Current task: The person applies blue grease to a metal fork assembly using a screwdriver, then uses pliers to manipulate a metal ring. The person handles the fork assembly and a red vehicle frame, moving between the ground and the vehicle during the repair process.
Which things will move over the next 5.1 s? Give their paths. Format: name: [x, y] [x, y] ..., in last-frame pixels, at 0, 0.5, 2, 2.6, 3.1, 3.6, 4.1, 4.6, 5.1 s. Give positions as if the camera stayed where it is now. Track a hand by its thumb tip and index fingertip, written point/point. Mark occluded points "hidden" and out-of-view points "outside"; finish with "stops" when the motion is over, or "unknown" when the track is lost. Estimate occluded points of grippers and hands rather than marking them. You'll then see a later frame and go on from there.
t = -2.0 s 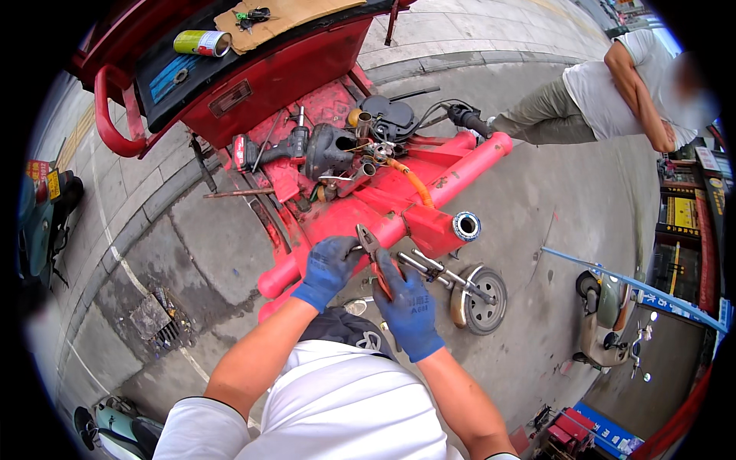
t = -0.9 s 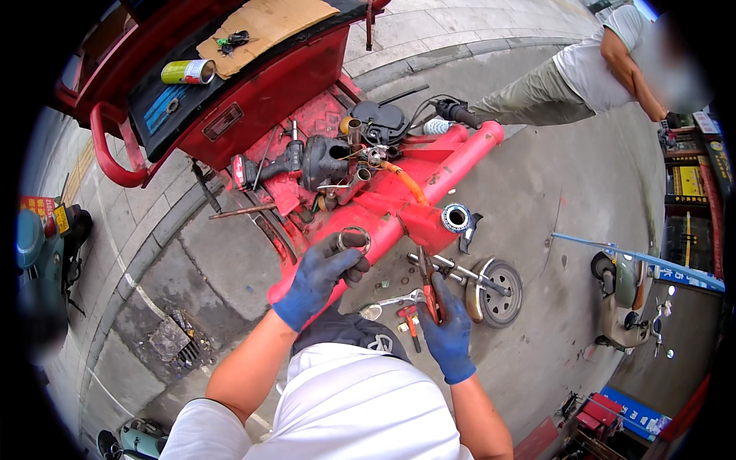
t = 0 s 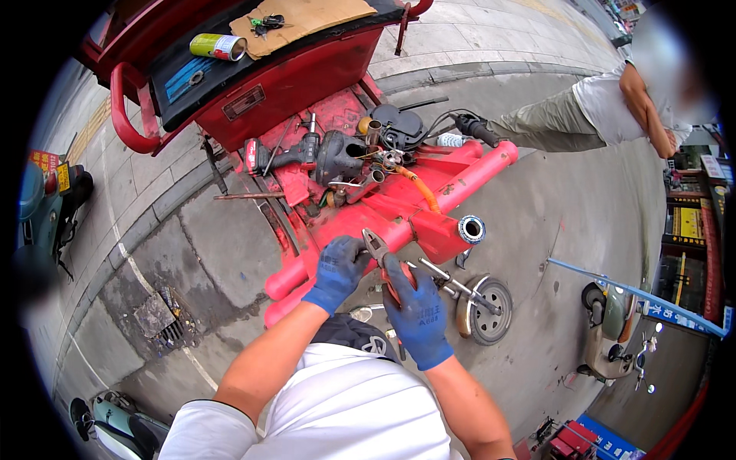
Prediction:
red-handled pliers: [383, 262] [381, 258] [463, 319] [460, 366] [469, 370] [469, 376] [467, 377] [462, 377] [426, 359]
metal bearing ring: [363, 252] [364, 251] [429, 269] [462, 232] [459, 236] [459, 238] [459, 238] [463, 235] [460, 223]
left hand: [366, 254]/[363, 251] [366, 255]/[364, 251] [421, 283]/[421, 264] [458, 257]/[470, 209] [460, 268]/[469, 214] [465, 270]/[470, 212] [456, 267]/[468, 220] [457, 265]/[476, 223] [390, 244]/[388, 251]
right hand: [389, 290]/[391, 258] [389, 288]/[391, 254] [459, 328]/[464, 311] [465, 358]/[468, 349] [471, 353]/[473, 346] [470, 357]/[472, 351] [469, 358]/[470, 353] [466, 362]/[469, 356] [438, 362]/[447, 353]

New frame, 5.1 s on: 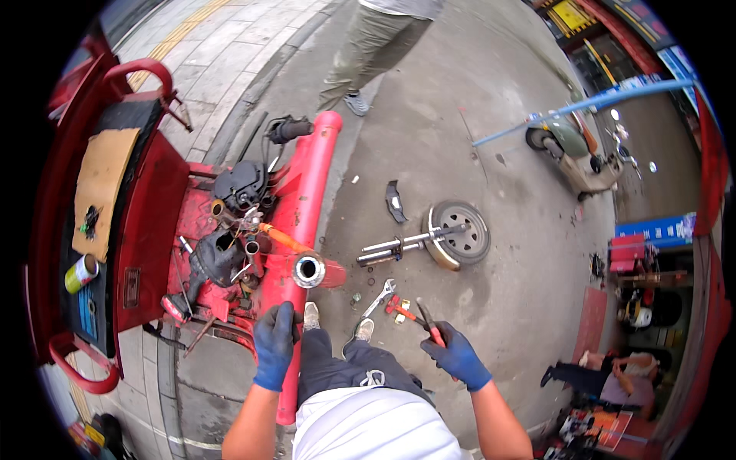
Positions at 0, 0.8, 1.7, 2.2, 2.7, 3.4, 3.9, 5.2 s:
red-handled pliers: [432, 328] [411, 361] [403, 344] [399, 334] stops
front fork assembly with wheel: [431, 238] [431, 238] [431, 238] [429, 239] [433, 252] [402, 268] [392, 284] [375, 275]
left hand: [291, 308]/[299, 310] [318, 370]/[314, 369] [359, 352]/[354, 353] [424, 338]/[421, 338] [434, 333]/[429, 332] [411, 281]/[397, 277] [393, 294]/[394, 285] [391, 309]/[382, 309]
right hand: [424, 345]/[429, 329] [422, 361]/[426, 362] [446, 301]/[448, 297] [411, 254]/[414, 253] [437, 267]/[437, 263] [405, 302]/[405, 289] [387, 318]/[388, 310] [371, 311]/[369, 303]

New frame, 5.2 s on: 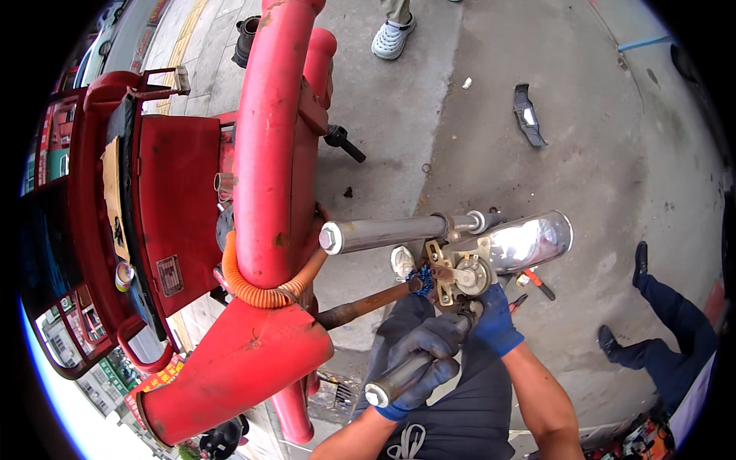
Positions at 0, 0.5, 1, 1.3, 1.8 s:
left hand: [460, 367]/[449, 355] [457, 371]/[447, 357] [464, 374]/[454, 356] [468, 383]/[452, 367] [422, 408]/[408, 380]
right hand: [462, 306]/[463, 293] [472, 311]/[474, 296] [474, 317]/[469, 296] [459, 321]/[467, 309] [451, 305]/[457, 290]

